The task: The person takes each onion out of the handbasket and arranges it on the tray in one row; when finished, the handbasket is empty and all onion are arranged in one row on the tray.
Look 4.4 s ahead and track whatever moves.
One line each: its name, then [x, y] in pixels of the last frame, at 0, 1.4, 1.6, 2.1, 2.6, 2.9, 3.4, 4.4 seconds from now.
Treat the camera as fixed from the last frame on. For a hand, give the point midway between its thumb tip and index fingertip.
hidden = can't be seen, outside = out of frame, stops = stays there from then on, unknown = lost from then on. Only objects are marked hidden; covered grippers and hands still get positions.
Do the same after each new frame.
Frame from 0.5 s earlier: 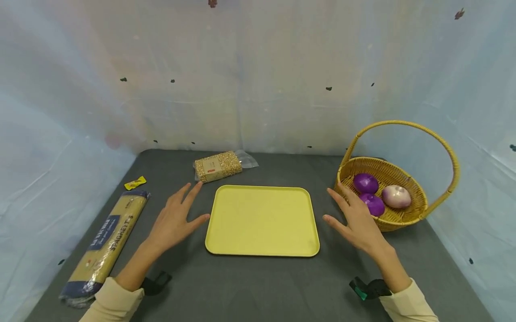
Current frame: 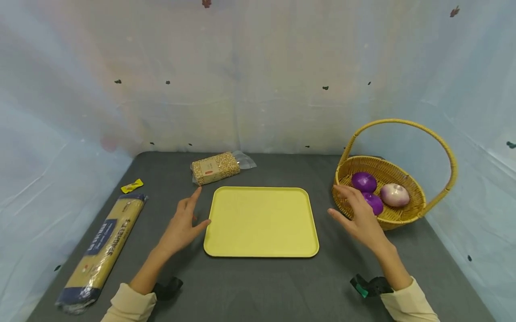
left hand: [201, 206] [205, 220] stops
right hand: [330, 201] [354, 184] [355, 182] [359, 178] [362, 174] [363, 172] [365, 168] [369, 165]

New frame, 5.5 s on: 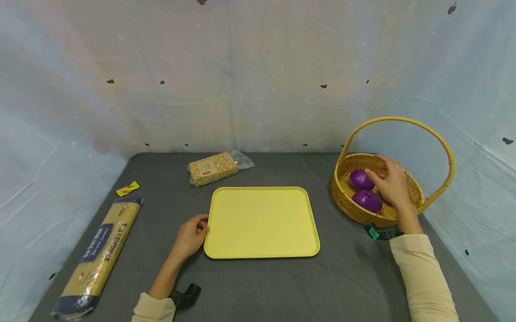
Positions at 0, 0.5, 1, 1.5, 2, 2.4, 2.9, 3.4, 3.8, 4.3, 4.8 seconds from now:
right hand: [368, 163] [369, 162] [369, 162] [370, 160] [371, 159] [373, 158] [371, 160] [364, 166] [362, 170] [358, 174] [357, 176]

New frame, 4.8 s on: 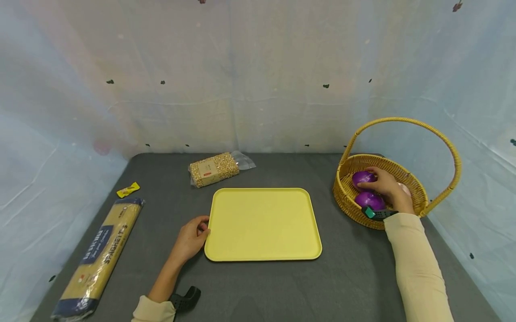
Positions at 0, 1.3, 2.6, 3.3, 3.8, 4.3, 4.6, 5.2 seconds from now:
purple onion: [364, 181] [365, 171] [335, 166] [315, 166] [297, 169] [283, 173] [276, 176] [261, 181]
right hand: [360, 177] [363, 167] [331, 164] [310, 166] [292, 169] [278, 174] [271, 176] [255, 182]

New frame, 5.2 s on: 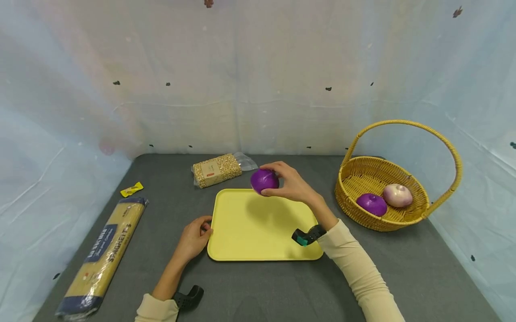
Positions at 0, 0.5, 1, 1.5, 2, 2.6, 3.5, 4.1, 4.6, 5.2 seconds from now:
purple onion: [264, 182] [254, 187] [245, 192] [239, 194] [236, 196] [233, 198] stops
right hand: [258, 182] [246, 188] [237, 192] [232, 195] [228, 195] [225, 197] stops

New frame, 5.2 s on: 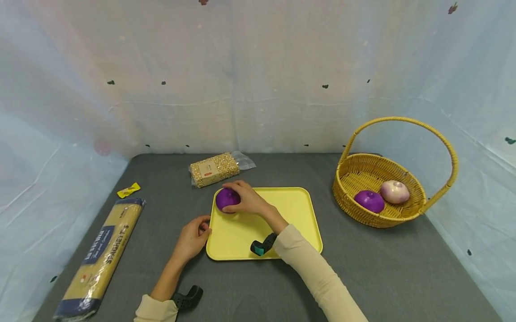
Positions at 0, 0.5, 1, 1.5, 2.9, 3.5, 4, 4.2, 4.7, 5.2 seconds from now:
right hand: [219, 197] [221, 196] [224, 192] [231, 191] [268, 191] [289, 187] [311, 180] [321, 178] [340, 173] [348, 170]

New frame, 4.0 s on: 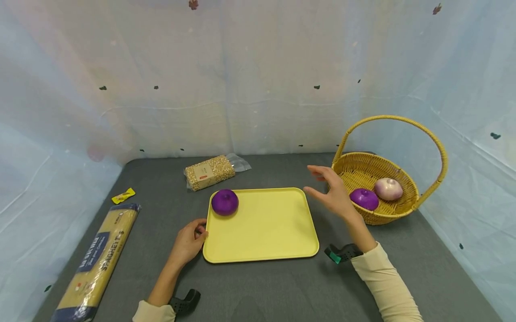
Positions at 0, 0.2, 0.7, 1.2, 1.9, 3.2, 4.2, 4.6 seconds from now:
right hand: [305, 180] [315, 177] [333, 172] [341, 169] [351, 163] [369, 157] [377, 156] [381, 158]

